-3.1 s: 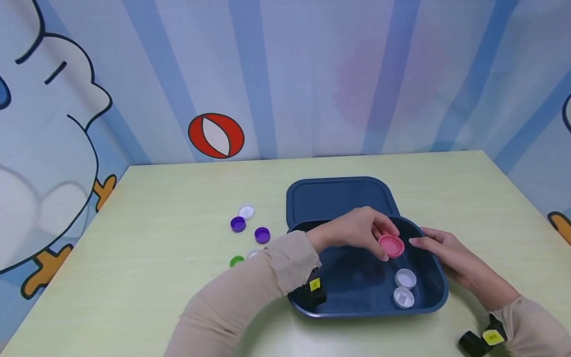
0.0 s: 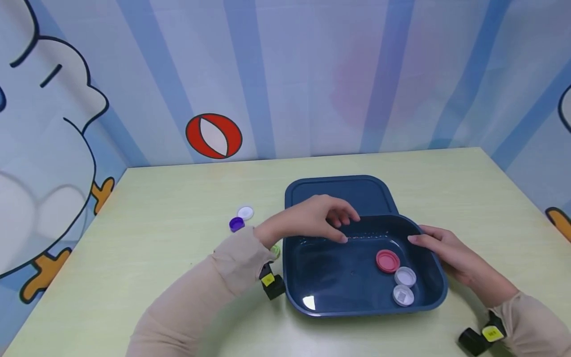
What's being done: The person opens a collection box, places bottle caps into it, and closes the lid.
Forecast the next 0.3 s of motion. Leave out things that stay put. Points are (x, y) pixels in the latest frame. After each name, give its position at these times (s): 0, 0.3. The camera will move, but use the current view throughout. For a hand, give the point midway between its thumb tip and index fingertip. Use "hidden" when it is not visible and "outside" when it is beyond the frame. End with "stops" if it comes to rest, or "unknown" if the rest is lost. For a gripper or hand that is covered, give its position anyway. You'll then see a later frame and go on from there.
left hand: (346, 227) (335, 224)

